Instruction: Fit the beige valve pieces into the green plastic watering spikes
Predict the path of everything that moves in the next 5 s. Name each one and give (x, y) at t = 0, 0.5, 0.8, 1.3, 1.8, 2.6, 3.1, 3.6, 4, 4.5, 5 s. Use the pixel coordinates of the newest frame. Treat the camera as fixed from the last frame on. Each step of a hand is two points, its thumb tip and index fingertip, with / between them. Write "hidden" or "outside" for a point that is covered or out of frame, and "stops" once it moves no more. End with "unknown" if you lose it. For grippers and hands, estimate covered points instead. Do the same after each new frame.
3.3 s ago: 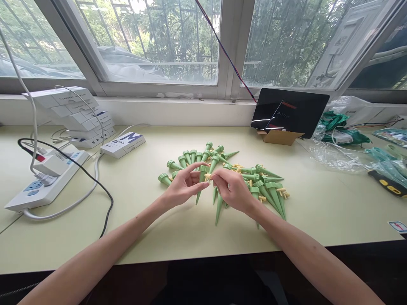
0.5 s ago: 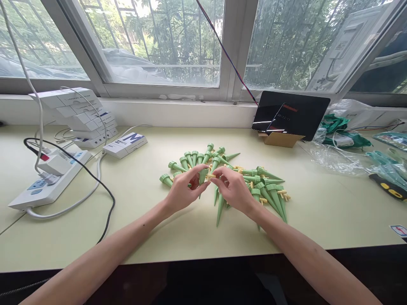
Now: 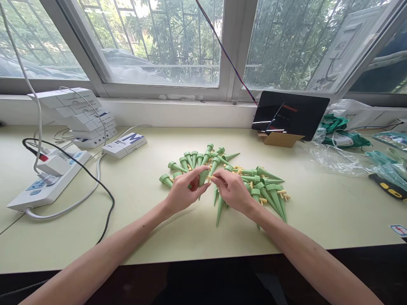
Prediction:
green plastic watering spike: (202, 180) (203, 181) (202, 181) (201, 181) (202, 181) (202, 181) (202, 181) (203, 182) (202, 189) (198, 186) (199, 184)
left hand: (208, 183)/(211, 171) (208, 184)/(211, 171) (209, 184)/(209, 169) (208, 182)/(208, 167) (208, 184)/(208, 169) (208, 184)/(210, 170) (208, 184)/(209, 170) (210, 182)/(210, 164) (207, 177)/(212, 173) stops
right hand: (213, 177)/(214, 184) (213, 177)/(215, 186) (214, 176)/(215, 184) (214, 178)/(213, 180) (214, 178)/(214, 182) (214, 178)/(218, 188) (213, 178)/(217, 189) (211, 179)/(215, 189) (208, 183)/(213, 193) (209, 183)/(218, 193) (212, 181)/(224, 192)

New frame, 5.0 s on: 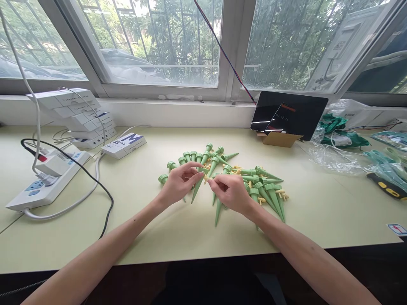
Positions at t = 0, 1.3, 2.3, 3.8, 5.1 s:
green plastic watering spike: (198, 184) (203, 197) stops
beige valve piece: (207, 179) (209, 192) stops
left hand: (204, 174)/(203, 170) (206, 185)/(202, 186) (195, 170)/(199, 169) (195, 174)/(200, 174) (206, 186)/(204, 188)

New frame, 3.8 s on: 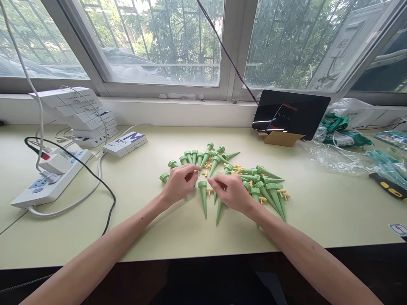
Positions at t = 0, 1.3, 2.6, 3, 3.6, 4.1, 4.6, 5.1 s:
green plastic watering spike: (203, 196) (204, 198) (205, 194) (206, 192) (245, 175) (248, 180) stops
beige valve piece: (210, 191) (209, 192) (213, 186) (215, 185) (257, 168) (255, 170) (257, 174) (258, 177)
left hand: (196, 173)/(201, 173) (207, 185)/(205, 187) (206, 181)/(212, 177) (201, 179)/(209, 175) (206, 178)/(207, 182) (205, 176)/(205, 181) stops
right hand: (210, 181)/(222, 191) (210, 182)/(220, 193) (208, 188)/(204, 173) (208, 185)/(207, 173) (245, 165)/(247, 158) (246, 169)/(246, 166) (248, 168)/(247, 164) (256, 170)/(255, 166)

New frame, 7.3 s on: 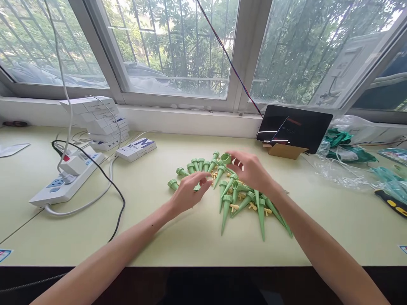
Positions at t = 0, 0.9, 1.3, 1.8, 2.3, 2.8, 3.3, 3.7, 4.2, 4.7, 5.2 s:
green plastic watering spike: (257, 197) (257, 197) (257, 197) (257, 197) (257, 197) (257, 197) (257, 197) (257, 197) (257, 197) (257, 197) (260, 189)
green plastic watering spike: (228, 159) (211, 185) (211, 185) (205, 181) (205, 183) (205, 184) (206, 184) (207, 185) (206, 185) (217, 202) (217, 202)
pile of green spikes with beige valves: (253, 202) (253, 202) (253, 202) (253, 202) (253, 202) (260, 201) (260, 200) (263, 200) (265, 200) (260, 199) (261, 199)
left hand: (210, 182)/(213, 178) (212, 189)/(215, 179) (214, 190)/(218, 179) (205, 181)/(209, 175) (206, 180)/(208, 176) (207, 181)/(209, 177) (208, 181)/(210, 177) (208, 182)/(210, 177) (208, 182)/(209, 181) (229, 203)/(230, 191) (239, 211)/(236, 190)
right hand: (229, 166)/(223, 156) (218, 190)/(212, 180) (218, 189)/(214, 182) (219, 188)/(215, 183) (216, 202)/(215, 205) (224, 194)/(217, 192) (227, 199)/(218, 193) (235, 201)/(226, 202) (238, 206)/(228, 206) (285, 199)/(286, 187) (273, 191)/(272, 181)

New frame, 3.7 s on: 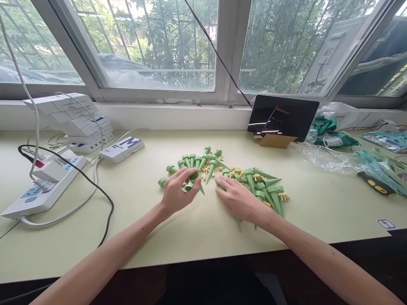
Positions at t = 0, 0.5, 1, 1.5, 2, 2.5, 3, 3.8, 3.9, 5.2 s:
green plastic watering spike: (197, 181) (197, 181) (208, 197) (209, 197) (209, 196) (212, 197) (207, 181) (201, 192) (200, 194) (251, 207)
beige valve piece: hidden hidden hidden hidden hidden hidden (238, 165) (234, 163) (234, 163) (226, 154)
left hand: (199, 178)/(201, 173) (199, 178)/(199, 176) (221, 197)/(222, 185) (232, 204)/(228, 184) (245, 207)/(237, 193) (248, 205)/(241, 197) (216, 180)/(216, 173) (211, 176)/(212, 177) (212, 177)/(213, 179) (257, 216)/(258, 213)
right hand: (228, 194)/(219, 196) (230, 199)/(220, 199) (275, 188)/(276, 176) (264, 181)/(263, 172) (264, 179)/(262, 171) (261, 159)/(259, 155) (236, 164)/(234, 166) (236, 166)/(233, 163) (236, 165)/(232, 163) (229, 159)/(222, 153)

